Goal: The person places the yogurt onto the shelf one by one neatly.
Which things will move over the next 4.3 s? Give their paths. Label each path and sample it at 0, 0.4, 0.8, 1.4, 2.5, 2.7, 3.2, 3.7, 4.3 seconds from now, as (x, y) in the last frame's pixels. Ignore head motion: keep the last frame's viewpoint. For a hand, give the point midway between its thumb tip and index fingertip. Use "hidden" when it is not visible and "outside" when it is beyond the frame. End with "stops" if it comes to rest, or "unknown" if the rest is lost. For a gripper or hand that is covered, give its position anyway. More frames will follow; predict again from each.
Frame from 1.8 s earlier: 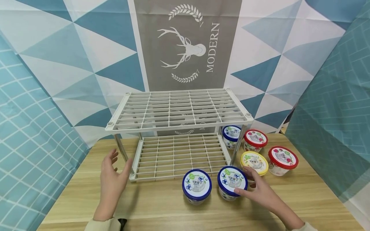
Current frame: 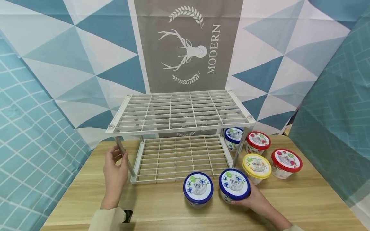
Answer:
blue-lidded yogurt cup: (234, 186) (233, 186) (232, 185) (233, 179) (231, 169) (230, 168) (229, 165) (225, 160) (219, 154)
right hand: (234, 188) (233, 189) (231, 189) (233, 181) (231, 169) (230, 168) (228, 165) (223, 159) (217, 154)

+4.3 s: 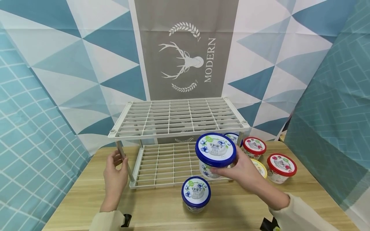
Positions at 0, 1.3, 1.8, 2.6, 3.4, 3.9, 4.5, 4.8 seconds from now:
blue-lidded yogurt cup: (215, 155) (200, 137) (191, 131) (182, 126) (176, 120) (170, 115) (158, 114) (154, 113)
right hand: (214, 156) (198, 137) (189, 129) (179, 124) (173, 117) (166, 113) (155, 112) (150, 111)

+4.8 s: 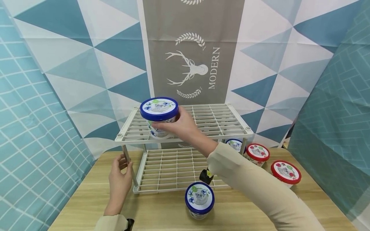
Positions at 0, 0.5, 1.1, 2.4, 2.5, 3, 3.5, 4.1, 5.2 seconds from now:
blue-lidded yogurt cup: (160, 117) (156, 116) (150, 116) (147, 117) stops
right hand: (156, 115) (151, 112) (147, 112) (142, 113) (142, 113) (143, 115) (153, 113) (168, 112) (201, 129)

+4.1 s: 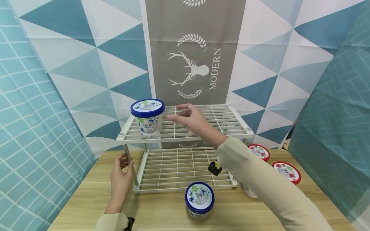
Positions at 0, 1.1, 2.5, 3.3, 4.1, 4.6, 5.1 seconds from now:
right hand: (169, 112) (201, 129) (214, 183) (210, 196) (207, 201) (204, 202) unknown

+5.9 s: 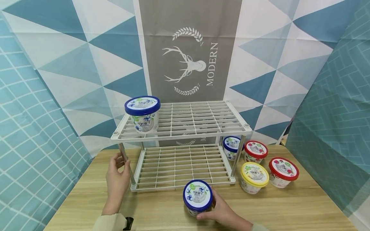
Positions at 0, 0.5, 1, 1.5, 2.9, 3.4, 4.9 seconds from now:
blue-lidded yogurt cup: (198, 198) (197, 198) (198, 197) (198, 197) (205, 178) (207, 173) (207, 163)
right hand: (198, 199) (198, 199) (197, 200) (196, 200) (205, 180) (207, 175) (207, 162)

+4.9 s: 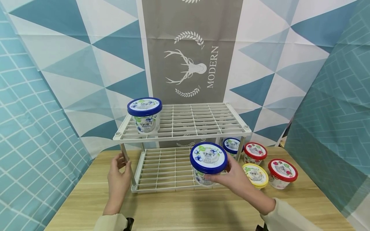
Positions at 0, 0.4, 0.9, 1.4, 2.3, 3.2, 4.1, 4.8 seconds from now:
blue-lidded yogurt cup: (208, 163) (208, 156) (205, 150) (205, 143) (200, 136) (199, 132) (197, 131) (196, 129)
right hand: (208, 162) (207, 157) (205, 149) (204, 142) (199, 135) (198, 131) (197, 130) (195, 128)

